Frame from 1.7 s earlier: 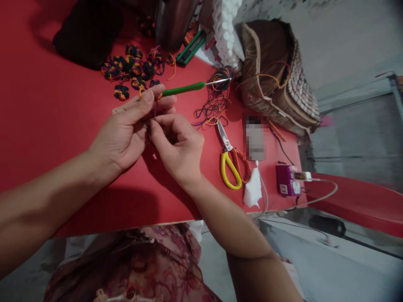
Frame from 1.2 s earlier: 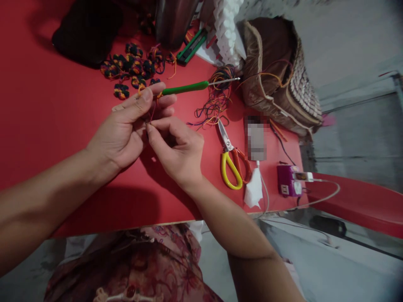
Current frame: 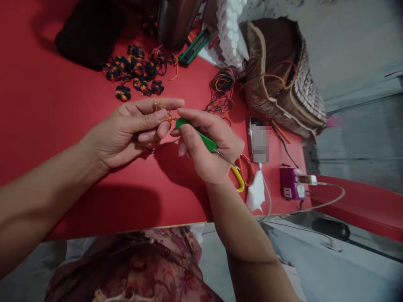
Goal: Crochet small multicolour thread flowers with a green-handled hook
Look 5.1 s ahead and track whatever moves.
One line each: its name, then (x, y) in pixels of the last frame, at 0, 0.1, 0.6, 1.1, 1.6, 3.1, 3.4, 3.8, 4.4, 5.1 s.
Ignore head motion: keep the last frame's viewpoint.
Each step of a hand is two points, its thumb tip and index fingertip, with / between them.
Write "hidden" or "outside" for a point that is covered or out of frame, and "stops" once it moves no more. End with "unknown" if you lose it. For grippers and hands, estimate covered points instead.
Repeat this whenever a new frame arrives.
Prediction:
green-handled crochet hook: (197, 135) (198, 135) (210, 129) (216, 132) (212, 138) (213, 131) (214, 129) (206, 128) (201, 127) (190, 141)
small orange crochet piece with multicolour thread: (169, 119) (170, 119) (170, 119) (171, 129) (172, 129) (166, 120) (169, 133) (171, 121) (163, 114) (170, 114)
left hand: (172, 110)/(179, 103) (173, 112)/(180, 102) (174, 117)/(183, 104) (176, 123)/(186, 114) (176, 128)/(184, 113) (169, 122)/(181, 112) (168, 131)/(185, 126) (171, 121)/(173, 108) (162, 114)/(173, 88) (175, 114)/(179, 80)
right hand: (180, 126)/(174, 116) (181, 126)/(176, 117) (189, 119)/(188, 114) (195, 118)/(191, 128) (190, 126)/(185, 134) (199, 109)/(192, 122) (205, 101)/(192, 129) (200, 105)/(178, 118) (198, 104)/(178, 112) (173, 132)/(164, 115)

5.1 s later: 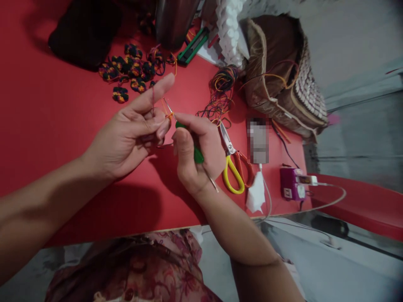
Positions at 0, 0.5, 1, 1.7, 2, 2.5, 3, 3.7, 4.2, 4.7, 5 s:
green-handled crochet hook: (190, 143) (187, 143) (195, 142) (211, 140) (215, 141) (217, 137) (215, 137) (200, 130) (202, 129) (204, 129) (206, 129)
small orange crochet piece with multicolour thread: (169, 117) (168, 119) (158, 116) (153, 124) (155, 131) (158, 138) (162, 142) (168, 128) (167, 128) (162, 127) (162, 126)
left hand: (173, 117)/(177, 82) (172, 118)/(176, 82) (149, 119)/(174, 91) (142, 123)/(176, 108) (141, 125)/(178, 112) (151, 130)/(186, 113) (155, 131)/(183, 117) (165, 133)/(182, 105) (163, 131)/(182, 105) (156, 124)/(177, 109) (156, 124)/(177, 109)

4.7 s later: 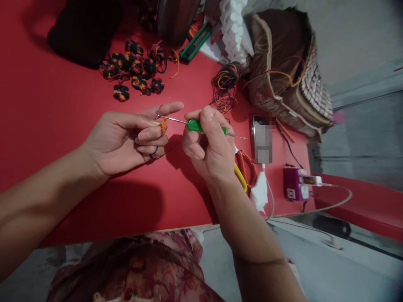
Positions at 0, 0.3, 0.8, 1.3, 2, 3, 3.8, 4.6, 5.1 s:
green-handled crochet hook: (207, 128) (209, 128) (213, 129) (215, 130) (205, 135) (220, 138) (193, 149) (219, 138) (214, 135)
small orange crochet piece with multicolour thread: (164, 126) (164, 125) (160, 127) (160, 128) (166, 126) (174, 139) (171, 122) (169, 129) (174, 136)
left hand: (158, 123)/(179, 108) (157, 123)/(178, 107) (152, 123)/(179, 110) (153, 124)/(181, 110) (166, 125)/(181, 110) (176, 136)/(188, 121) (173, 123)/(179, 100) (172, 130)/(184, 104) (171, 135)/(190, 111)
right hand: (206, 96)/(188, 116) (208, 96)/(189, 117) (212, 102)/(193, 122) (204, 109)/(195, 122) (182, 119)/(183, 125) (202, 114)/(194, 136) (166, 132)/(161, 136) (206, 109)/(192, 129) (213, 90)/(191, 129)

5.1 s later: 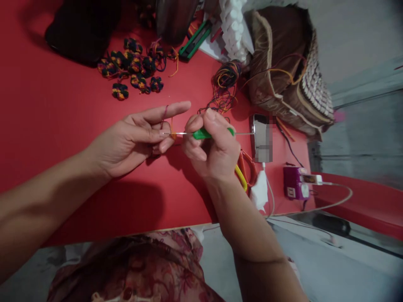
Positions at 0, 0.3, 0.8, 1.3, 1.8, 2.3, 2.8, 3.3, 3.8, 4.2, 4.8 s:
green-handled crochet hook: (214, 133) (209, 129) (209, 129) (202, 136) (199, 146) (199, 142) (207, 135) (209, 137) (214, 141) (217, 144) (210, 130)
small orange crochet piece with multicolour thread: (173, 135) (171, 122) (172, 124) (172, 121) (172, 125) (170, 122) (162, 114) (156, 117) (151, 133) (153, 143) (164, 131)
left hand: (170, 134)/(189, 109) (168, 126)/(181, 99) (171, 127)/(182, 97) (178, 125)/(177, 83) (176, 129)/(175, 85) (164, 127)/(176, 90) (152, 119)/(172, 86) (140, 118)/(174, 101) (138, 123)/(180, 124) (142, 133)/(177, 136) (162, 135)/(184, 122)
right hand: (213, 87)/(190, 128) (210, 86)/(189, 117) (208, 89)/(184, 118) (188, 112)/(179, 119) (182, 129)/(169, 127) (176, 128)/(168, 122) (200, 115)/(183, 119) (199, 117)/(181, 125) (201, 119)/(183, 136) (196, 130)/(183, 145) (206, 96)/(185, 122)

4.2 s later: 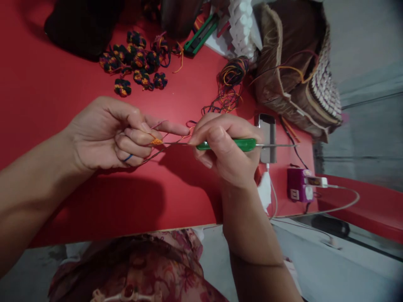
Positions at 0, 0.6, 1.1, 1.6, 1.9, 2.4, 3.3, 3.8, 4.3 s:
green-handled crochet hook: (225, 145) (217, 130) (217, 127) (202, 131) (203, 129) (200, 126) (195, 122) (200, 141) (212, 144)
small orange crochet piece with multicolour thread: (157, 142) (168, 130) (175, 124) (176, 127) (178, 125) (174, 124) (172, 126) (175, 132) (178, 132)
left hand: (145, 131)/(181, 135) (166, 134)/(188, 121) (170, 125)/(189, 111) (176, 121)/(188, 113) (180, 120)/(176, 122) (178, 118)/(169, 126) (176, 122)/(161, 122) (184, 126)/(169, 131) (182, 116)/(187, 107)
right hand: (202, 130)/(189, 144) (215, 93)/(190, 121) (216, 92)/(190, 116) (169, 125)/(179, 119) (170, 126)/(181, 117) (165, 128)/(174, 134) (164, 132)/(172, 137) (166, 141)/(181, 129) (179, 127)/(192, 128)

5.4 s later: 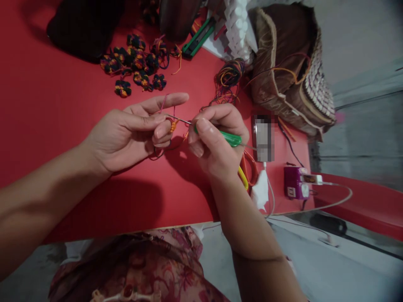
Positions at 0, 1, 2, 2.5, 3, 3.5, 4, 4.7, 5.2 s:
green-handled crochet hook: (217, 135) (192, 150) (221, 130) (213, 128) (194, 147) (218, 137) (223, 136) (211, 127) (201, 103)
small orange crochet piece with multicolour thread: (173, 127) (174, 118) (169, 134) (175, 117) (171, 116) (159, 119) (158, 137) (173, 136) (172, 122)
left hand: (174, 117)/(185, 99) (174, 112)/(177, 88) (168, 129)/(187, 107) (174, 116)/(184, 85) (166, 117)/(177, 88) (150, 114)/(174, 97) (152, 126)/(177, 122) (175, 136)/(176, 131) (177, 118)/(172, 130)
right hand: (190, 113)/(197, 123) (156, 137)/(166, 129) (202, 115)/(201, 129) (199, 105)/(196, 118) (167, 131)/(177, 122) (199, 115)/(195, 124) (206, 115)/(201, 132) (191, 103)/(192, 123) (171, 121)/(179, 114)

